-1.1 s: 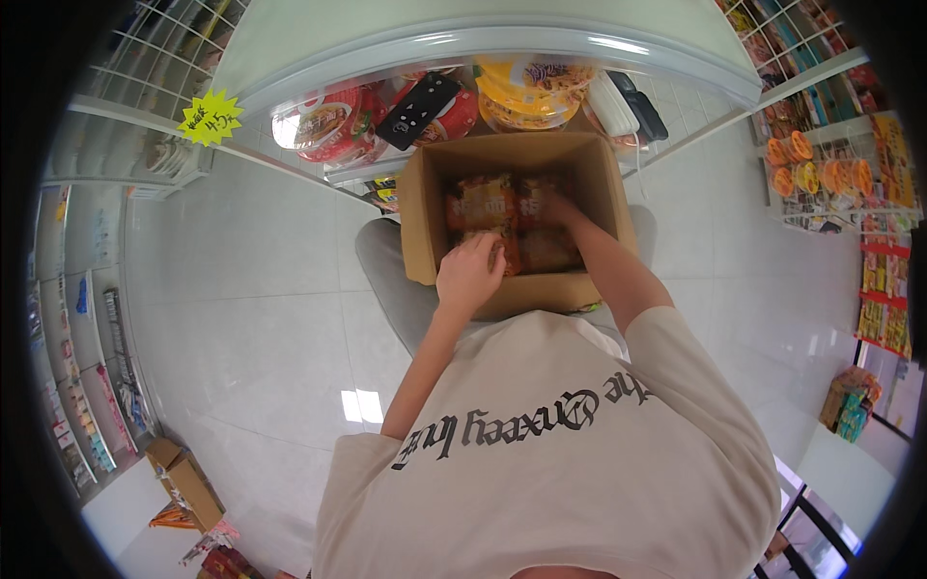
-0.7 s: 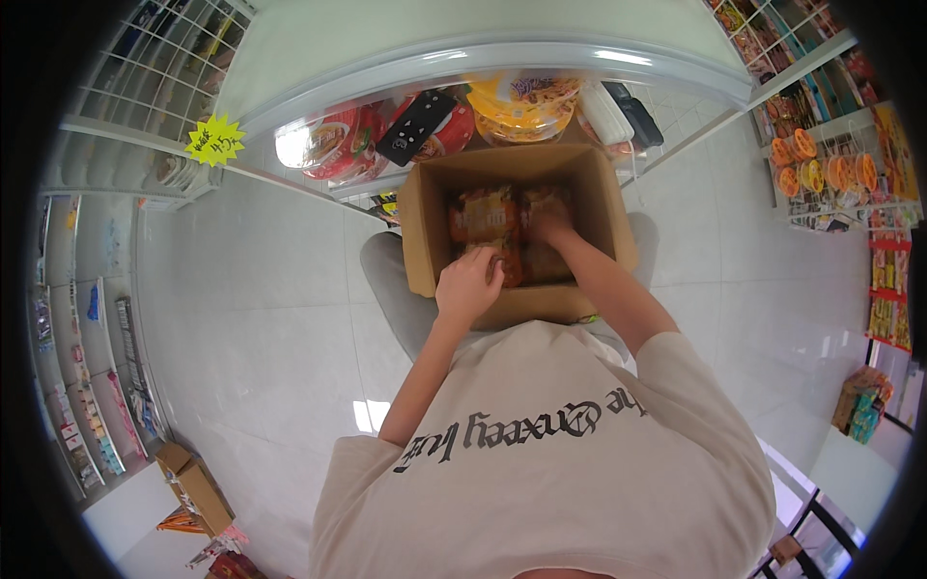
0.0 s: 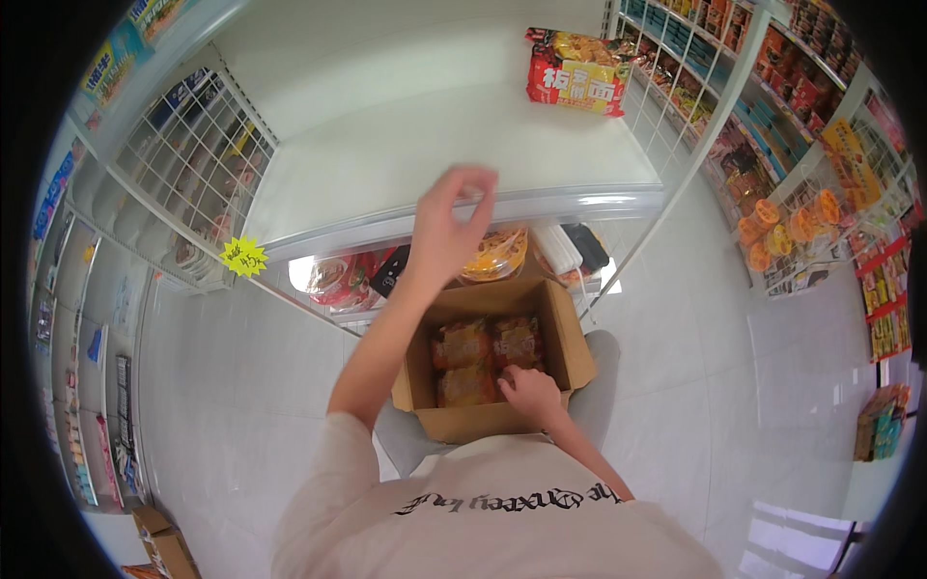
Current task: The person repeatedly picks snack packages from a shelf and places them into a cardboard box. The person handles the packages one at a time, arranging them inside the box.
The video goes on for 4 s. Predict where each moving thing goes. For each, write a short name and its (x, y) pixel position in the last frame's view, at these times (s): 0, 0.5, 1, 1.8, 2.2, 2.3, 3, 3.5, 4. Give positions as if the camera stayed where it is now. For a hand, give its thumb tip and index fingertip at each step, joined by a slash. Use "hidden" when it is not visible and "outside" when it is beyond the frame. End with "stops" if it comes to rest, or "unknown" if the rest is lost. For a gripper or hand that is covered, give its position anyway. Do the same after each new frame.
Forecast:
red and yellow noodle package: (577, 81) (569, 78) (581, 89) (512, 342) (534, 374) (535, 374) (519, 383) (529, 376) (529, 376)
red and yellow noodle package: (577, 41) (577, 41) (577, 41) (577, 41) (577, 41) (577, 41) (577, 41) (577, 41) (574, 63)
left hand: (489, 196)/(490, 177) (555, 84)/(505, 60) (560, 85)/(540, 72) (465, 368)/(455, 350) (474, 379)/(471, 373) (474, 378)/(471, 373) (468, 381)/(466, 377) (486, 167)/(483, 141) (561, 74)/(520, 57)
right hand: (503, 380)/(507, 371) (496, 380)/(498, 370) (503, 375)/(504, 366) (516, 333)/(542, 311) (528, 373)/(539, 368) (531, 370)/(542, 366) (510, 379)/(514, 372) (493, 375)/(498, 370) (488, 374)/(495, 372)

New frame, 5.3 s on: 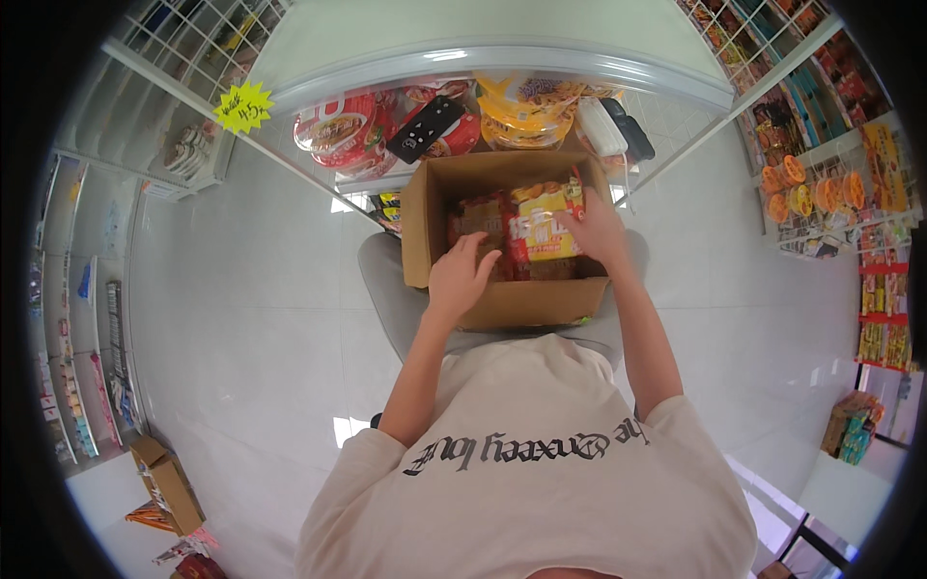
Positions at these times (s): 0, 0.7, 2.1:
left hand: (495, 252)/(481, 235) (500, 265)/(493, 265) (494, 268)/(493, 267)
right hand: (556, 215)/(578, 204) (550, 217)/(570, 199) (636, 161)/(644, 156)

